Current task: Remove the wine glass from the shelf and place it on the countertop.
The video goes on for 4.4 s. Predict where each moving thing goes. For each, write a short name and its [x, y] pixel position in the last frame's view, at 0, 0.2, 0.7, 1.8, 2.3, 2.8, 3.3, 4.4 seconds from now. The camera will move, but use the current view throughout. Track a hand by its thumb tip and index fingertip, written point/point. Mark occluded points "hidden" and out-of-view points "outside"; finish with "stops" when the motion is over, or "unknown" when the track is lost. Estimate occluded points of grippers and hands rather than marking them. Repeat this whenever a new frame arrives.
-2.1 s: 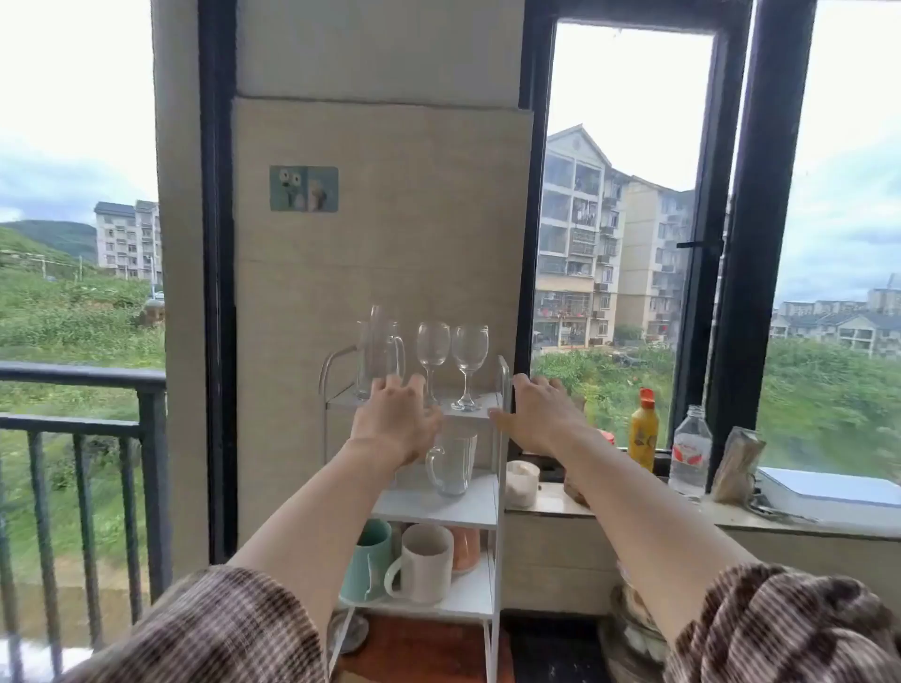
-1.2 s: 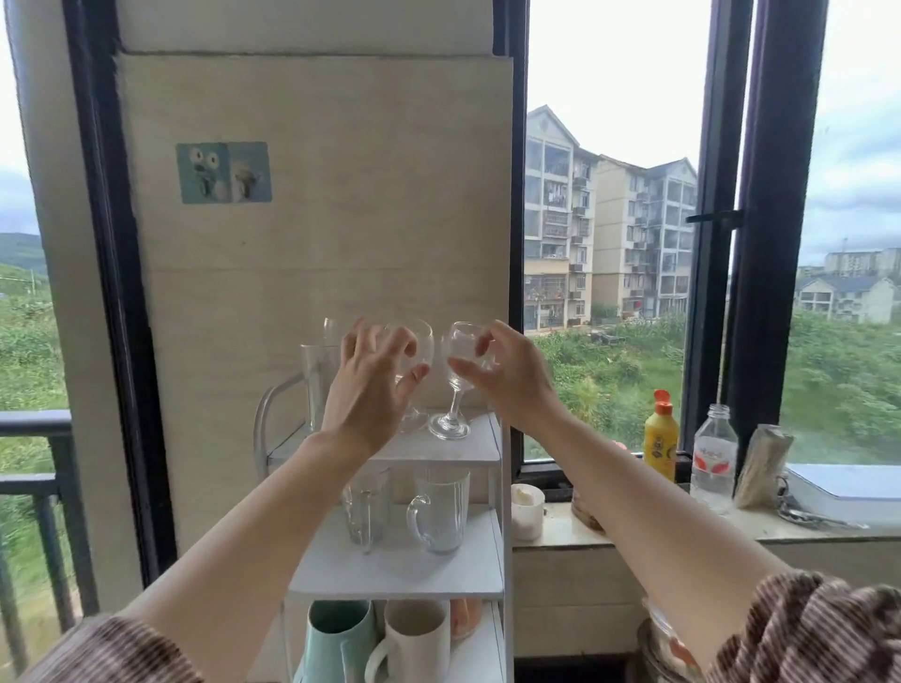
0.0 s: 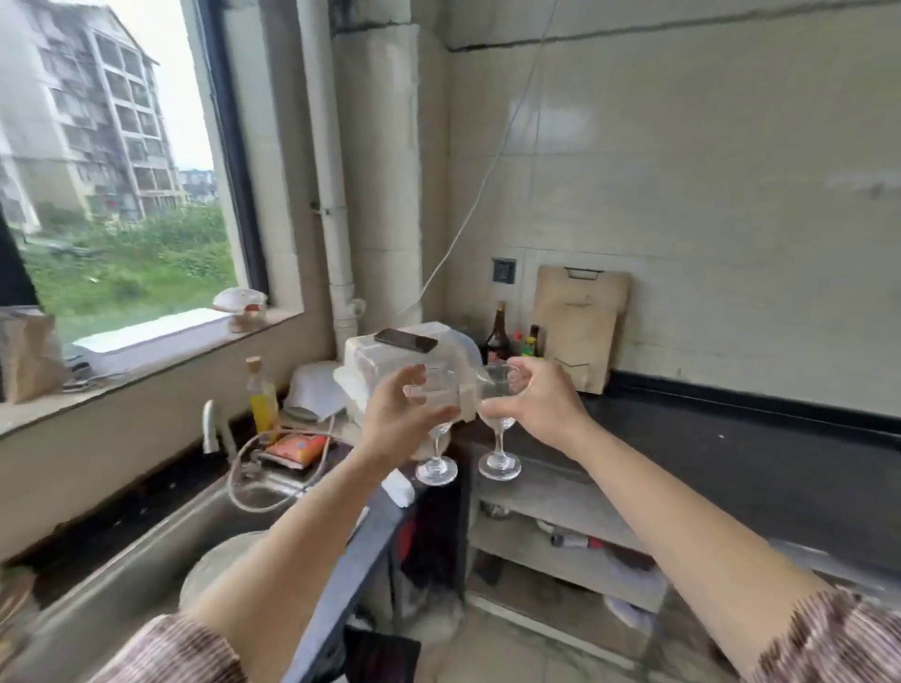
small wine glass: [438, 411] [548, 406] [665, 377] [690, 383] stops
small wine glass: [498, 408] [606, 411] [702, 393] [710, 389] stops
left hand: [460, 410]/[430, 368] [573, 411]/[547, 370] [681, 376]/[668, 350] [700, 383]/[696, 369] [693, 383]/[684, 365] [654, 359]/[641, 348] [524, 401]/[500, 397] outside
right hand: [477, 407]/[501, 360] [593, 407]/[610, 374] [692, 384]/[709, 367] [709, 384]/[712, 373] [705, 385]/[708, 373] [664, 357]/[663, 352] [545, 388]/[534, 376] outside

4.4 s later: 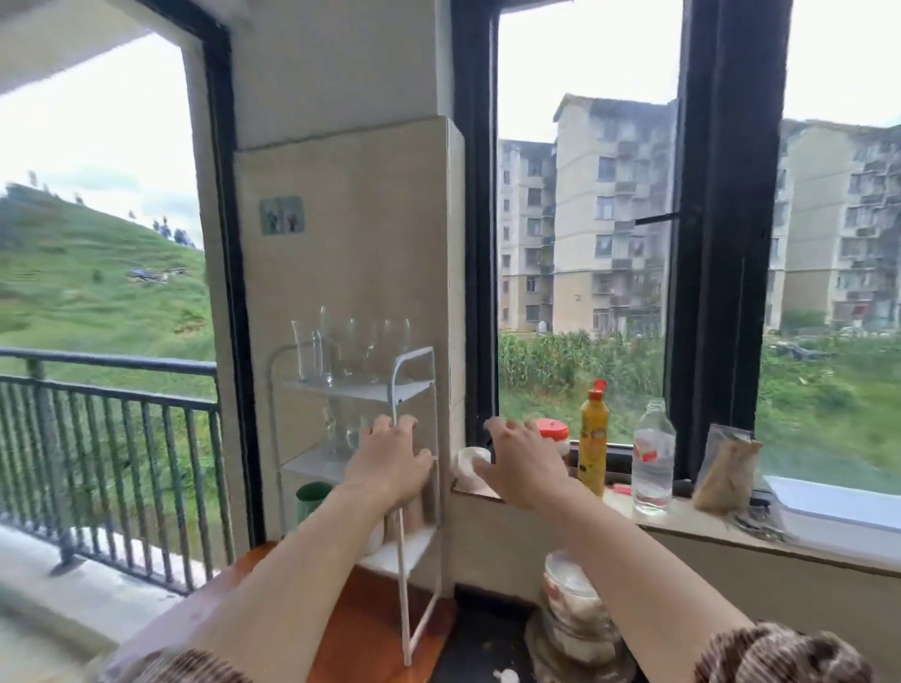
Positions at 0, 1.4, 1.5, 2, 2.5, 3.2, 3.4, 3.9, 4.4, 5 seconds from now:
small wine glass: [362, 345] [355, 296] [361, 286] [507, 368] hidden hidden hidden hidden hidden hidden
small wine glass: [397, 344] [371, 296] [384, 288] [567, 384] hidden hidden hidden hidden hidden hidden
left hand: [425, 446]/[412, 419] [372, 301]/[360, 285] [378, 290]/[365, 273] [546, 378]/[524, 333] unknown
right hand: [475, 452]/[490, 427] [383, 298]/[392, 291] [394, 287]/[409, 268] [578, 380]/[645, 334] unknown

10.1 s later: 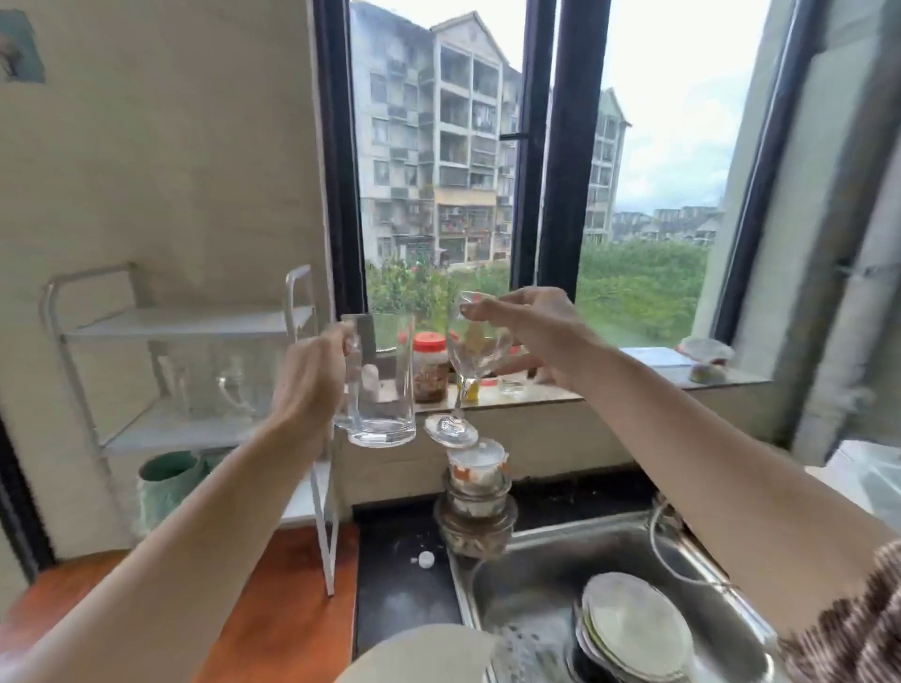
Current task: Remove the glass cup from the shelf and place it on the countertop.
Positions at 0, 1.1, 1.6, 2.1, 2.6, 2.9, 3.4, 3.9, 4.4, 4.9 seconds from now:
large wine glass: [472, 355] outside hidden hidden hidden hidden hidden hidden hidden hidden
smooth flared glass cup with handle: [379, 380] outside outside hidden hidden hidden hidden hidden hidden hidden
left hand: [347, 319]/[361, 345] outside outside unknown
right hand: [460, 313]/[478, 320] outside unknown

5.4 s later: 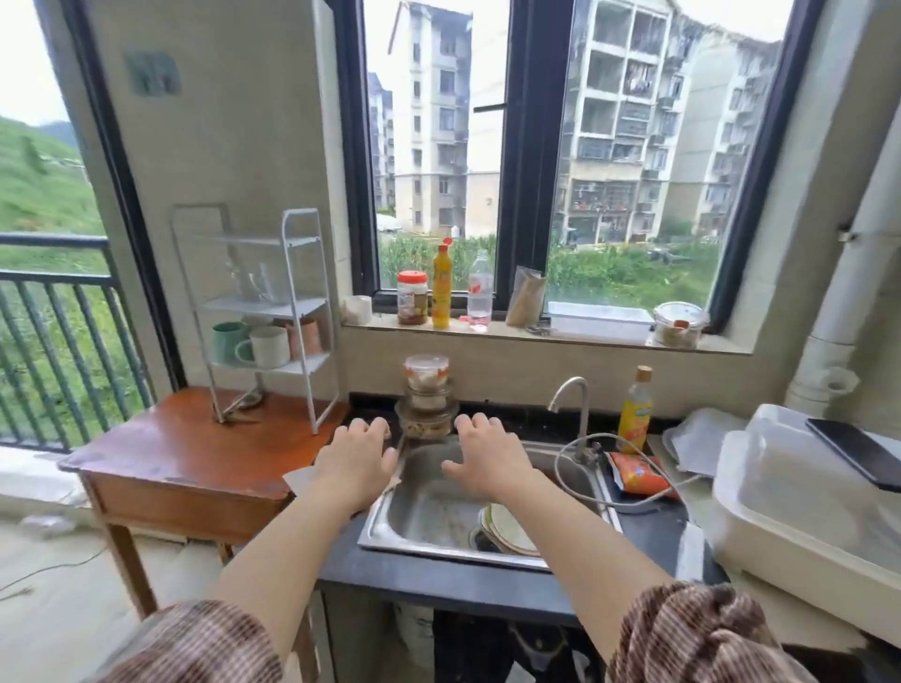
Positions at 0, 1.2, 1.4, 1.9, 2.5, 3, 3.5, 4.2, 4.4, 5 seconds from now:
grid-patterned glass cup with handle: [242, 282] [242, 282] [242, 282] [242, 279] [221, 292] [316, 384] [567, 585] outside hidden hidden
ribbed glass cup with handle: [275, 284] [275, 284] [275, 284] [273, 280] [264, 298] [357, 398] outside hidden hidden hidden
left hand: [391, 443]/[383, 429] [226, 285]/[225, 284] [233, 277]/[242, 287] [227, 269]/[236, 284] [207, 279]/[215, 289] [306, 371]/[310, 389] [560, 552]/[572, 580] outside unknown
right hand: [443, 460]/[459, 429] [239, 295]/[261, 282] [243, 287]/[257, 286] [256, 272]/[251, 283] [263, 290]/[262, 301] [366, 393]/[358, 404] outside unknown

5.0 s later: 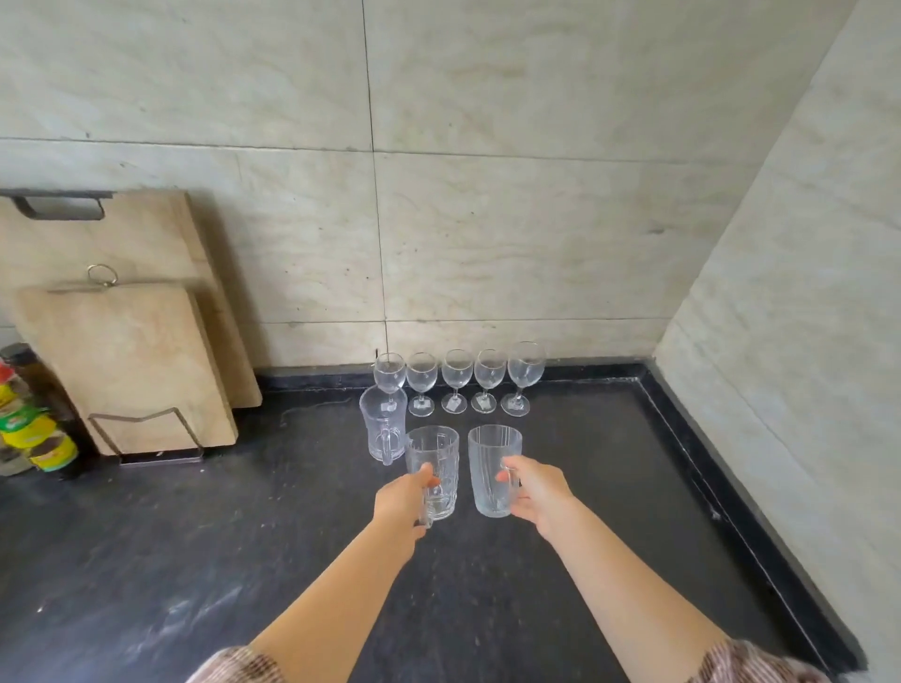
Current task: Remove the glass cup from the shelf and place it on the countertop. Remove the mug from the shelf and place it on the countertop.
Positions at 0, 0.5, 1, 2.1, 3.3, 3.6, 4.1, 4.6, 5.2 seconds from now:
grid-patterned glass cup with handle: [434, 472] [442, 406] [442, 403] [432, 411] hidden hidden hidden hidden hidden
ribbed glass cup with handle: [494, 469] [490, 410] [485, 403] [484, 420] hidden hidden hidden hidden hidden
left hand: [429, 467]/[438, 485] [444, 425]/[453, 430] [447, 434]/[456, 430] [312, 484]/[314, 470] unknown
right hand: [504, 462]/[498, 478] [486, 422]/[484, 430] [479, 432]/[476, 432] [387, 445]/[399, 439] unknown

